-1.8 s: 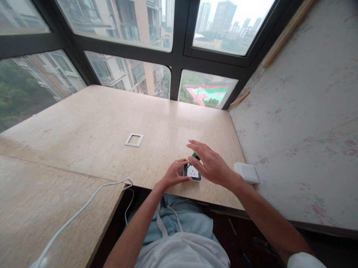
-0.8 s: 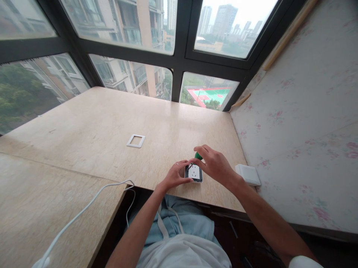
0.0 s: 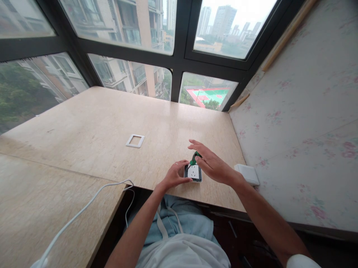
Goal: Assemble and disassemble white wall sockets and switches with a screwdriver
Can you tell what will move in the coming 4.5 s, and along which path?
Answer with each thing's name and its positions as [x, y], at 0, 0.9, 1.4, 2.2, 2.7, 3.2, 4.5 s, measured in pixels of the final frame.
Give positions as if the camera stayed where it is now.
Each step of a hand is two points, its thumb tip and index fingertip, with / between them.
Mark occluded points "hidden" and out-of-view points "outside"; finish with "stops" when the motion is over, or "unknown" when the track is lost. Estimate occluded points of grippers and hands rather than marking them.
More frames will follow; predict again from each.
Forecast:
right hand: [196, 156]/[187, 149] [192, 157]/[197, 156] [198, 157]/[190, 150] [196, 157]/[190, 151] [197, 157]/[189, 148] [190, 157]/[194, 158] [192, 155]/[202, 156]

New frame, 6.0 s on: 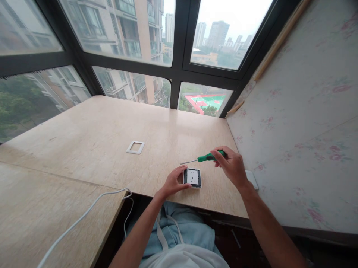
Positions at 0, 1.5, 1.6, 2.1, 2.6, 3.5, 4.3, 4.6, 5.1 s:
green-handled screwdriver: [205, 158] [210, 165] stops
white square cover frame: [135, 147] [135, 147] [137, 147] [135, 148] [172, 161] [196, 171] [196, 176] stops
left hand: [191, 187]/[188, 167] [140, 150]/[133, 148] [141, 150]/[126, 145] [139, 154]/[122, 141] [174, 174]/[154, 157] [192, 188]/[182, 169] [190, 190]/[187, 163] stops
right hand: [212, 152]/[213, 154] [212, 170]/[216, 166] [212, 171]/[215, 166] [213, 171]/[217, 166] [217, 173]/[222, 167] [203, 178]/[200, 168] [198, 190]/[201, 167] stops

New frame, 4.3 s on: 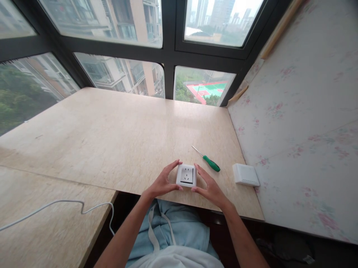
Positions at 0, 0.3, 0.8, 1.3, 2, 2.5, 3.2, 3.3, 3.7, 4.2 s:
green-handled screwdriver: [206, 159] [206, 159] [206, 159] [206, 159] [206, 159] [206, 159] [205, 156] [207, 151] [217, 141] [220, 144]
white wall socket box: [187, 176] [187, 175] [186, 175] [186, 175] [187, 175] [186, 175] [191, 174] [193, 173] [212, 172] [225, 169]
white square cover frame: [187, 176] [187, 175] [186, 174] [186, 175] [187, 175] [186, 175] [191, 175] [194, 174] [212, 173] [226, 169]
left hand: [183, 190]/[179, 160] [184, 188]/[178, 159] [183, 188]/[179, 160] [183, 185]/[180, 161] [182, 184]/[182, 162] [183, 189]/[180, 162] [185, 186]/[180, 158] [188, 185]/[183, 157] [206, 184]/[202, 155] [221, 181]/[216, 155]
right hand: [192, 188]/[195, 164] [192, 187]/[194, 164] [192, 186]/[193, 164] [193, 185]/[193, 164] [193, 185]/[190, 165] [192, 185]/[195, 163] [212, 163]/[210, 160] [214, 157]/[212, 155] [224, 147]/[223, 145] [228, 150]/[226, 143]

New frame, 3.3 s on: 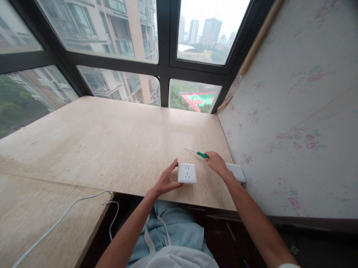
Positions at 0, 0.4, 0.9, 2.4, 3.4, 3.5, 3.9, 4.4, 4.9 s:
green-handled screwdriver: [199, 153] [208, 144] [211, 147] [208, 144] [219, 156] stops
white wall socket box: [187, 173] [204, 172] [216, 169] stops
white square cover frame: [187, 173] [204, 172] [216, 169] stops
left hand: [182, 184]/[177, 158] [199, 183]/[195, 156] [212, 179]/[208, 156] [173, 164]/[175, 160] [171, 161]/[173, 160] [171, 162]/[173, 160] [171, 162]/[172, 160] [170, 166]/[166, 169] [171, 166]/[162, 172]
right hand: [206, 158]/[204, 157] [215, 149]/[213, 147] [219, 151]/[216, 146] [206, 175]/[201, 177] [227, 159]/[221, 157] [227, 160]/[221, 158] [222, 153]/[217, 150] [185, 170]/[183, 176] [184, 171]/[183, 176]

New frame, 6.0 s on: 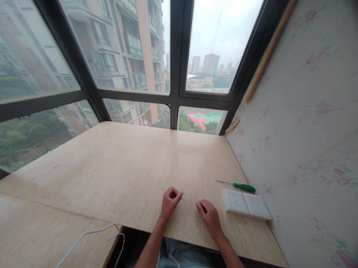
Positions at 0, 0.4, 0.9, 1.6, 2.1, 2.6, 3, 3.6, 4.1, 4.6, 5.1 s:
white wall socket box: [235, 203] [235, 203] [235, 203] [238, 201] [219, 195] [164, 196] [158, 197] [157, 199] [158, 199] [157, 201] [153, 203]
white square cover frame: [236, 203] [236, 203] [236, 203] [238, 201] [219, 195] [164, 196] [158, 197] [159, 199] [160, 200] [159, 200] hidden
white wall switch box: [257, 207] [257, 207] [257, 207] [252, 204] [242, 202] [183, 192] [174, 193] [178, 188] stops
left hand: [182, 191]/[177, 196] [184, 191]/[178, 196] [186, 193]/[180, 197] [238, 216]/[233, 184] [216, 208]/[214, 179] [164, 208]/[161, 182] [158, 211]/[153, 185] [157, 213]/[150, 185] [158, 212]/[153, 189] [158, 214]/[154, 190] [157, 213]/[150, 189]
right hand: [198, 202]/[197, 208] [198, 201]/[198, 208] [208, 206]/[205, 213] [258, 218]/[245, 192] [248, 213]/[238, 195] [189, 200]/[183, 186] [173, 205]/[167, 181] [161, 211]/[154, 194] [162, 211]/[154, 195] [161, 211]/[155, 197] [159, 213]/[148, 195]

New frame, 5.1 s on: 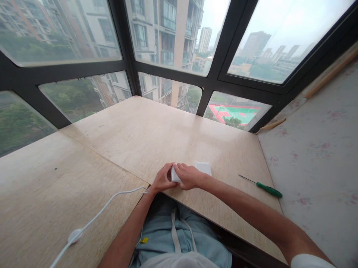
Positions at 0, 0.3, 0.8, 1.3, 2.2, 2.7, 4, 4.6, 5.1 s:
white wall socket box: [176, 175] [172, 171] [172, 171] [172, 172] [173, 172] [172, 171] [169, 171] stops
left hand: [178, 184]/[174, 163] [174, 175]/[168, 159] [175, 173]/[170, 160] [175, 177]/[170, 160] [180, 180]/[175, 160] [178, 178]/[173, 160] [175, 179]/[169, 161] [165, 171]/[159, 161] [173, 169]/[163, 161]
right hand: [181, 184]/[173, 166] [178, 179]/[176, 172] [180, 180]/[172, 166] [179, 180]/[173, 171] [181, 180]/[172, 166] [179, 178]/[169, 166] [176, 180]/[166, 166] [173, 184]/[164, 168] [175, 181]/[168, 162]

